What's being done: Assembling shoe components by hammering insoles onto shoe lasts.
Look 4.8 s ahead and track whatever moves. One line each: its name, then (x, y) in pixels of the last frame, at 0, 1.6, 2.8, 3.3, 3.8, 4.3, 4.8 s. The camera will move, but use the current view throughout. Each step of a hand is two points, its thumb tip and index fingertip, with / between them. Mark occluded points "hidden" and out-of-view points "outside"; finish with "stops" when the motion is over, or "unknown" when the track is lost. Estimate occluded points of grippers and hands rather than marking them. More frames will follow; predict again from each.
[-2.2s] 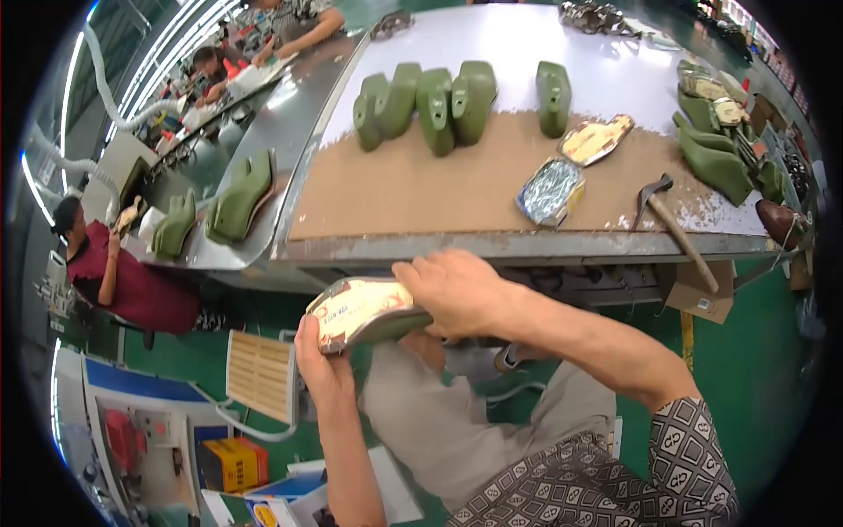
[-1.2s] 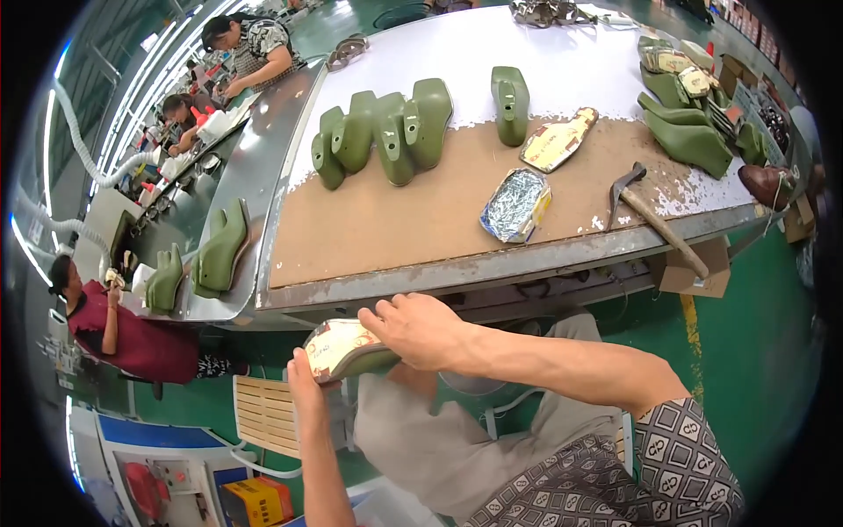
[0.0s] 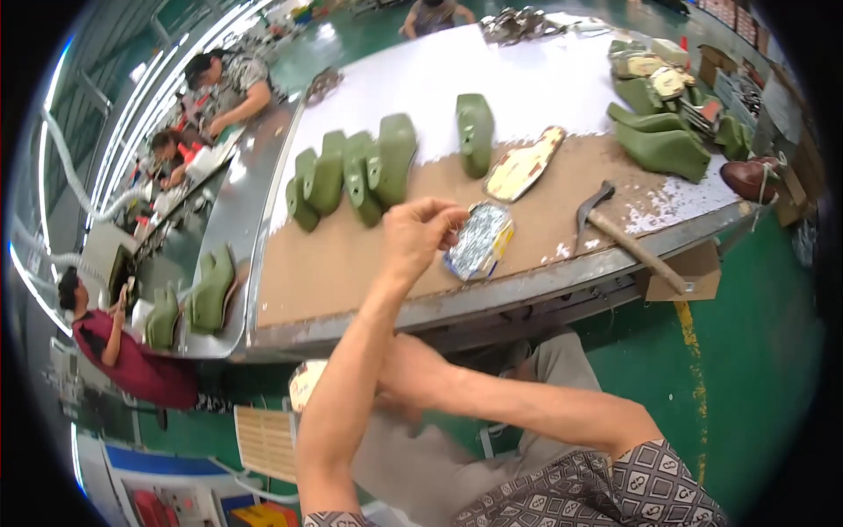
wooden-handled hammer: (624, 240) (414, 322) (404, 345) (393, 276) (443, 321) (561, 268) (598, 269)
green shoe last with insole: (311, 383) (337, 379) (367, 371) (362, 372) (366, 370) (334, 359) (396, 186)
left hand: (459, 217)/(458, 214) (401, 362)/(386, 342) (394, 381)/(375, 345) (395, 379)/(374, 345) (395, 381)/(373, 346) (358, 355)/(333, 305) (401, 205)/(360, 206)
right hand: (389, 393)/(362, 361) (491, 370)/(448, 335) (482, 380)/(437, 350) (469, 353)/(429, 314) (491, 370)/(455, 338) (604, 301)/(586, 279) (745, 170)/(713, 172)

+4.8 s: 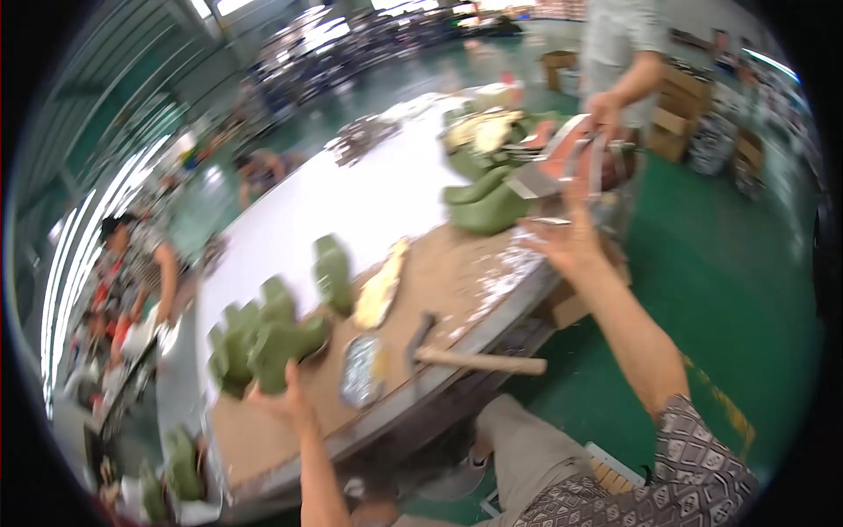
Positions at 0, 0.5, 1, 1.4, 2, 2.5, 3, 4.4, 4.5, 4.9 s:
green shoe last with insole: (283, 349) (318, 334) stops
green shoe last: (221, 358) (221, 358) (221, 358) (221, 358) (218, 347) (216, 425) (220, 444) (316, 512) (322, 509) (298, 524)
orange and yellow insole: (560, 161) (551, 153) (329, 468) (254, 457) (260, 412) (260, 412) (262, 403) (302, 498) (312, 492) (286, 506)
orange and yellow insole: (572, 158) (559, 161) (330, 438) (268, 463) (289, 395) (290, 373) (254, 379) stops
left hand: (292, 364)/(263, 373) (305, 360)/(275, 352) (392, 424)/(397, 379) (262, 458)/(283, 450) (246, 350)/(233, 362) (232, 440)/(227, 433) (228, 461)/(216, 457) (272, 511)/(258, 500) (277, 477)/(259, 458) (376, 354)/(374, 347)
right hand: (573, 184)/(552, 199) (538, 178)/(527, 183) (458, 441)/(438, 416) (311, 507)/(286, 468) (302, 407)/(306, 407) (297, 393)/(300, 390) (304, 407)/(296, 388) (360, 493)/(320, 471) (358, 493)/(325, 473) (319, 490)/(318, 481)

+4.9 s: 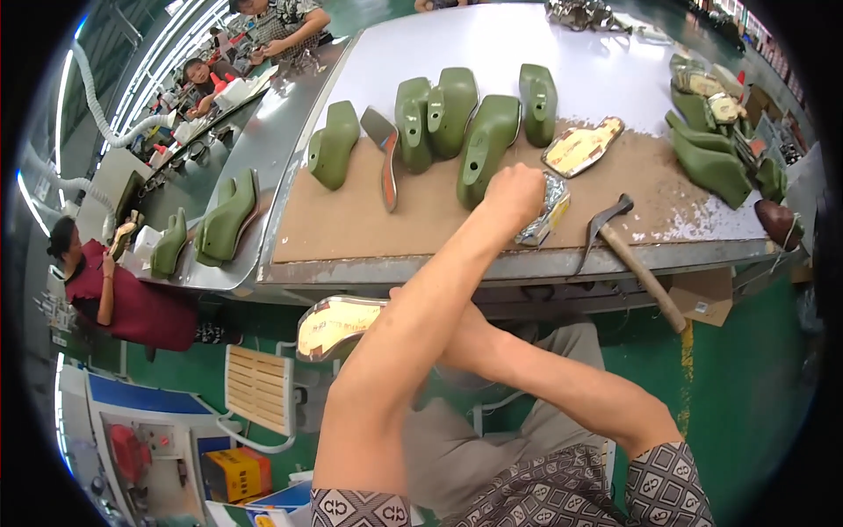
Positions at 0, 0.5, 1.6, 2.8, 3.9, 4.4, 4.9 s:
wooden-handled hammer: (628, 260) (628, 260) (643, 236) (451, 287) (459, 274) (483, 224) (481, 284)
green shoe last: (345, 350) (344, 349) (408, 332) (403, 338) (400, 338) (408, 335) (411, 334)
orange and yellow insole: (342, 321) (338, 323) (404, 319) stops
left hand: (532, 205)/(531, 196) (536, 196)/(540, 190) (415, 313)/(417, 308) (422, 321)/(416, 311) (425, 341)/(407, 302) (422, 340)/(403, 301) (422, 340)/(386, 274)
right hand: (393, 317)/(395, 306) (392, 322)/(399, 311) (659, 278)/(653, 243) (531, 338)/(497, 294) (546, 324)/(505, 287) (538, 318)/(511, 271) (525, 344)/(515, 293)

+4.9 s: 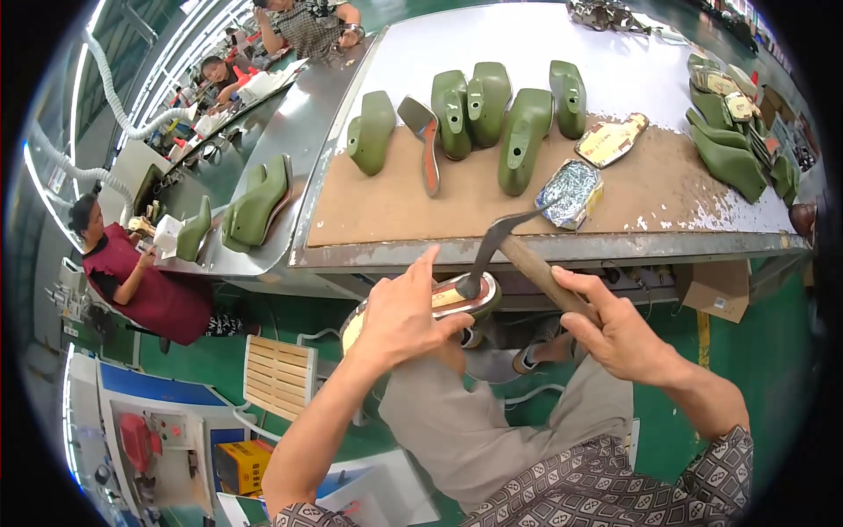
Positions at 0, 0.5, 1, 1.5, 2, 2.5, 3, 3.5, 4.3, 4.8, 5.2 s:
wooden-handled hammer: (529, 261) (517, 269) (697, 210) (699, 209) (699, 209) (699, 209) (699, 209) (699, 209) (699, 209) (703, 197) (646, 226)
green shoe last: (454, 314) (453, 313) (462, 252) (277, 212) (286, 207) stops
green shoe last: (371, 133) (371, 133) (371, 133) (371, 133) (356, 131) (363, 212) (412, 324) (401, 323) (442, 329) (451, 315) (451, 313)
orange and yellow insole: (448, 298) (451, 293) (445, 251) hidden hidden hidden hidden hidden hidden hidden hidden
orange and yellow insole: (425, 142) (425, 142) (425, 142) (425, 142) (408, 128) (306, 145) (406, 319) (386, 310) (422, 312) (438, 307) (439, 303)
left hand: (466, 320)/(431, 253) (469, 323)/(420, 236) (441, 287)/(418, 228) (286, 240)/(262, 248) (364, 145)/(351, 151) (344, 281)/(334, 219) (339, 301)/(329, 287) (564, 201)/(560, 200) (439, 275)/(435, 267) (471, 294)/(468, 289) (474, 298)/(470, 291)
right hand: (572, 321)/(562, 270) (575, 311)/(564, 261) (714, 250)/(709, 222) (529, 216)/(527, 202) (436, 182)/(441, 176) (428, 256)/(409, 170) (476, 316)/(445, 284) (448, 326)/(439, 308) (458, 327)/(444, 286) (717, 239)/(718, 211) (668, 287)/(667, 247)

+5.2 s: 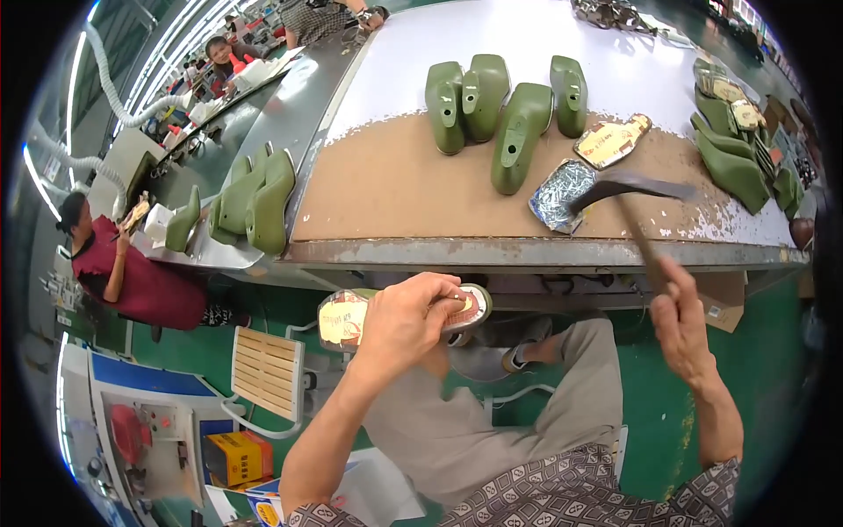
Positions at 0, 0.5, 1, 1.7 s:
wooden-handled hammer: (639, 235) (530, 262) (548, 265) (572, 223)
left hand: (455, 305)/(452, 298) (452, 320)/(440, 294) (444, 336)/(434, 289) (445, 341)/(433, 295)
right hand: (659, 299)/(660, 257) (598, 345)/(585, 294) (612, 343)/(602, 292) (635, 355)/(638, 298)

